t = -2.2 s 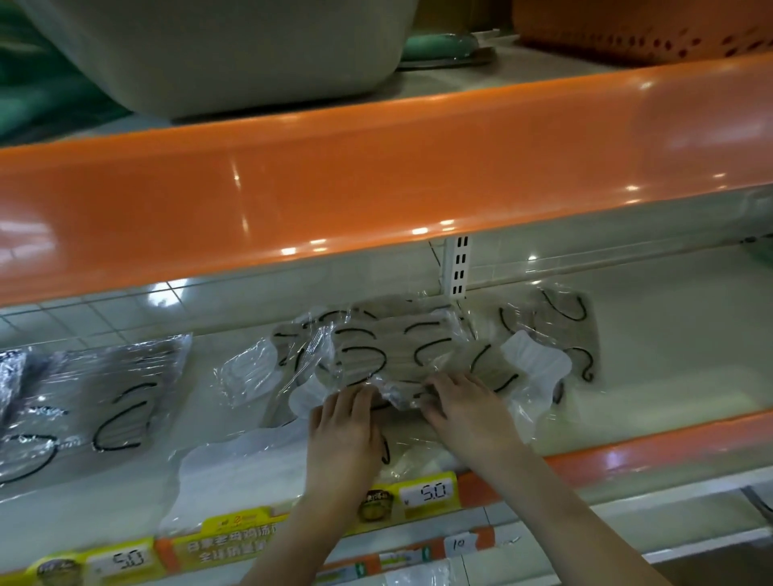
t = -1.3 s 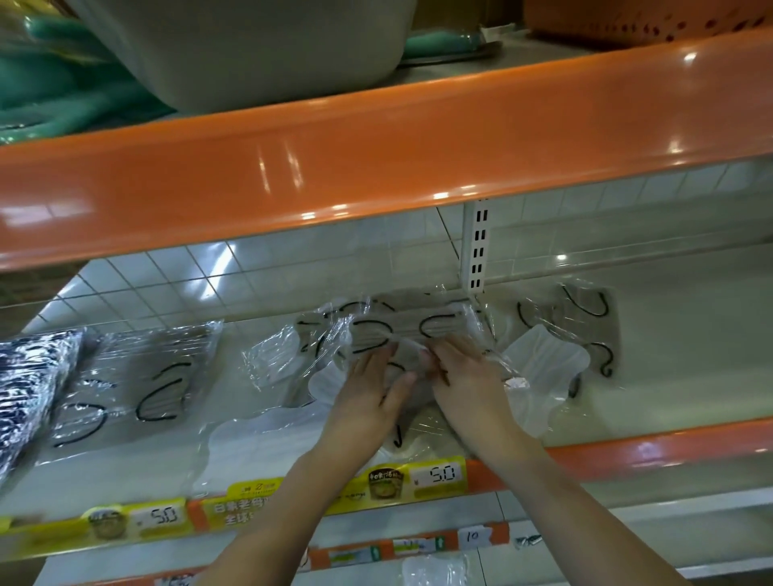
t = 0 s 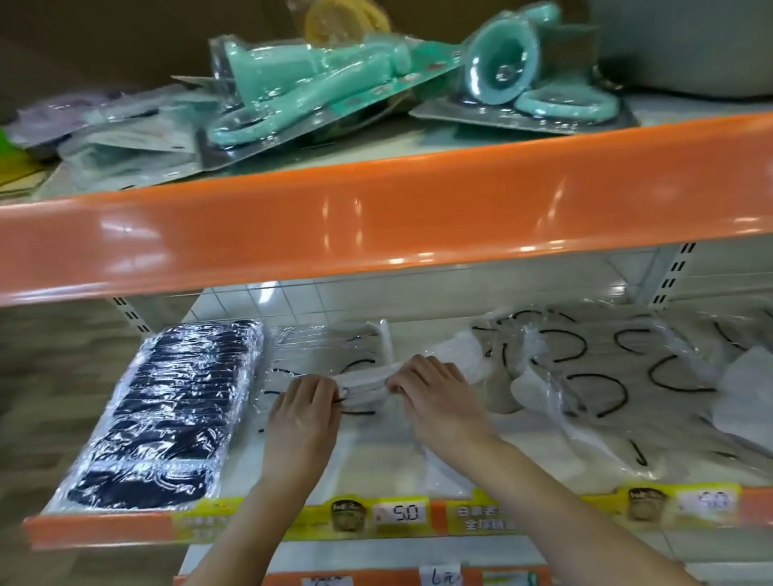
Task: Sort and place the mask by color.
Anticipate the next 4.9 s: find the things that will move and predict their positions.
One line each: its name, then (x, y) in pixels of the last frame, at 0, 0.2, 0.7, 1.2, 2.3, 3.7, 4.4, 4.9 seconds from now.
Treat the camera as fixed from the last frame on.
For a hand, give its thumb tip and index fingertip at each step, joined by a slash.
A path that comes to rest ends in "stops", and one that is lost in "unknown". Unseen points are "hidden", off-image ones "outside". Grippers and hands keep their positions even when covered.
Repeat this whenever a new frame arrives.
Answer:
wrapped gray mask with black loops: (362, 384) (332, 402) (324, 410) (322, 396) (334, 399) stops
wrapped gray mask with black loops: (638, 384) (638, 384) (638, 384) (638, 384) (638, 384) (626, 393) (616, 385) (498, 373)
left hand: (330, 403)/(331, 401) (298, 420)/(298, 417) (293, 447)/(294, 420) (289, 428)/(298, 408) (462, 410)/(463, 414) (606, 439)/(606, 417) (613, 402)/(575, 388) (466, 373)/(457, 382)
right hand: (409, 404)/(395, 390) (374, 412)/(363, 398) (370, 451)/(360, 422) (365, 437)/(345, 414) (479, 392)/(474, 401) (630, 440)/(636, 402) (654, 388)/(646, 380) (545, 375)/(533, 372)

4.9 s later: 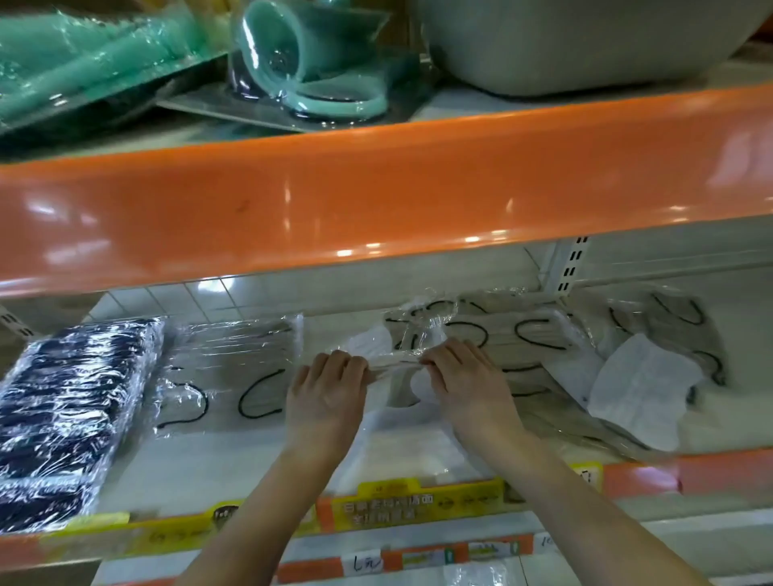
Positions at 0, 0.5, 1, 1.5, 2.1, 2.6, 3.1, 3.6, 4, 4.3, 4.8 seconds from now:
wrapped gray mask with black loops: (393, 366) (263, 378) (220, 405) (214, 402) stops
wrapped gray mask with black loops: (501, 335) (501, 335) (501, 335) (501, 335) (501, 335) (501, 335) (501, 335) (504, 337) (496, 343) (491, 346) (485, 353)
left hand: (361, 368)/(351, 378) (219, 385)/(217, 392) (182, 429)/(191, 417) (218, 444)/(229, 431) (232, 435)/(236, 429) (291, 394)/(299, 381) (421, 391)/(429, 393) (477, 381)/(481, 351) (480, 353)/(477, 346) (472, 355)/(472, 347) (445, 392)/(453, 380)
right hand: (435, 367)/(427, 364) (325, 412)/(293, 387) (276, 444)/(252, 426) (262, 444)/(253, 427) (258, 447)/(256, 423) (330, 410)/(327, 389) (459, 391)/(455, 381) (518, 367)/(527, 343) (519, 384)/(526, 372) (520, 382)/(525, 374) (515, 368)/(517, 370)

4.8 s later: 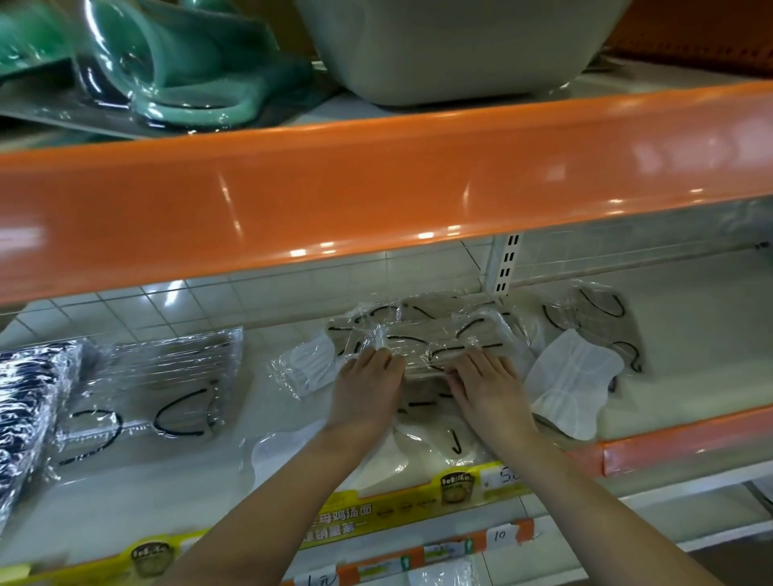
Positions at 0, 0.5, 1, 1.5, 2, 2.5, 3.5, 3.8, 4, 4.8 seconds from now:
wrapped gray mask with black loops: (423, 358) (342, 369) (191, 399) (130, 438) (126, 439) (146, 419) (143, 414) stops
left hand: (387, 399)/(392, 387) (302, 378)/(299, 390) (144, 415)/(148, 416) (84, 457)/(94, 452) (128, 474)/(127, 464) (168, 426)/(143, 384) (153, 409)/(167, 383) (195, 389)/(211, 376) (257, 375)/(276, 357) (404, 394)/(409, 373)
right hand: (452, 370)/(455, 372) (384, 367)/(387, 366) (251, 406)/(238, 396) (199, 466)/(174, 444) (148, 461)/(181, 447) (169, 423)/(190, 375) (180, 402)/(188, 363) (237, 395)/(245, 373) (280, 382)/(289, 357) (434, 376)/(444, 340)

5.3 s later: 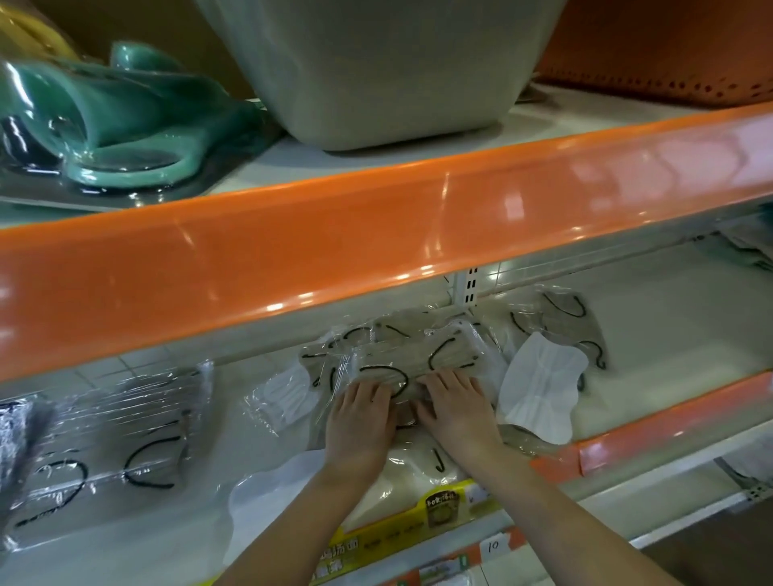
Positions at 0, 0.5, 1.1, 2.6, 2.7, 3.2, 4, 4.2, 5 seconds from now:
wrapped gray mask with black loops: (414, 372) (397, 374) (253, 394) (117, 467) (116, 466) (103, 473) stops
wrapped gray mask with black loops: hidden hidden (420, 358) (420, 358) (420, 358) (420, 358) (420, 358) (420, 358) (403, 372)
left hand: (393, 415)/(390, 403) (367, 404)/(371, 401) (194, 419)/(206, 403) (98, 532)/(81, 516) (98, 530)/(85, 515) (106, 530)/(127, 506) (291, 455)/(309, 443) (339, 444)/(353, 427) (386, 438)/(388, 416)
right hand: (416, 402)/(422, 396) (420, 390)/(414, 389) (302, 390)/(296, 388) (176, 502)/(166, 480) (179, 508)/(166, 482) (168, 529)/(163, 493) (332, 415)/(324, 395) (382, 397)/(382, 383) (411, 404)/(408, 401)

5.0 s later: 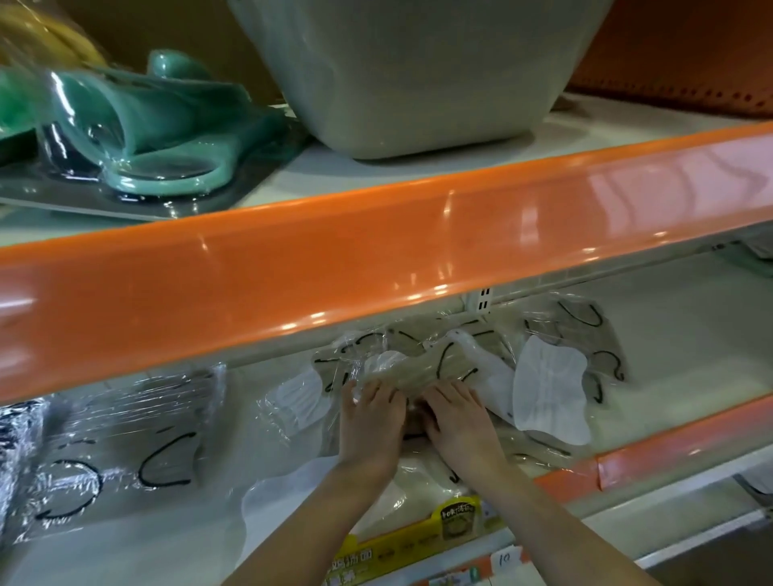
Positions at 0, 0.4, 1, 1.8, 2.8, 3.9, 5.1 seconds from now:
wrapped gray mask with black loops: (417, 378) (402, 392) (354, 401) (140, 456) (119, 485) (117, 491) (117, 491)
left hand: (399, 445)/(402, 423) (381, 444)/(386, 421) (298, 424)/(304, 417) (73, 478)/(82, 472) (90, 535)/(93, 529) (317, 455)/(329, 454) (418, 436)/(424, 412)
right hand: (425, 412)/(422, 408) (417, 409)/(413, 406) (397, 388)/(395, 389) (178, 458)/(174, 459) (171, 500)/(172, 496) (359, 434)/(354, 426) (435, 422)/(427, 413)

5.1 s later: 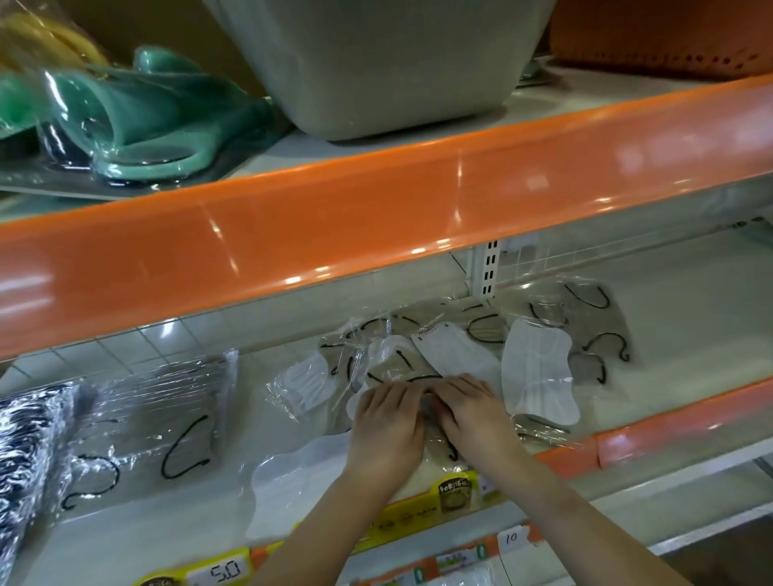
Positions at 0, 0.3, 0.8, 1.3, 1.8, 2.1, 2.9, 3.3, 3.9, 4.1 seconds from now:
wrapped gray mask with black loops: (423, 388) (407, 386) (375, 386) (326, 393) (220, 435) (189, 462) (184, 467) (188, 465) (174, 451) (145, 429)
left hand: (418, 415)/(424, 393) (377, 386)/(378, 398) (329, 434)/(329, 420) (263, 407)/(266, 416) (136, 461)/(141, 471) (110, 499)/(112, 510) (117, 528)/(123, 524) (117, 528)/(123, 525) (108, 495)/(106, 473) (87, 461)/(61, 423)
right hand: (435, 402)/(427, 394) (432, 397)/(427, 393) (420, 391)/(423, 396) (368, 400)/(372, 404) (260, 444)/(267, 447) (220, 477)/(228, 476) (216, 459)/(216, 449) (212, 443)/(235, 424) (204, 416)/(196, 417) (130, 394)/(134, 399)

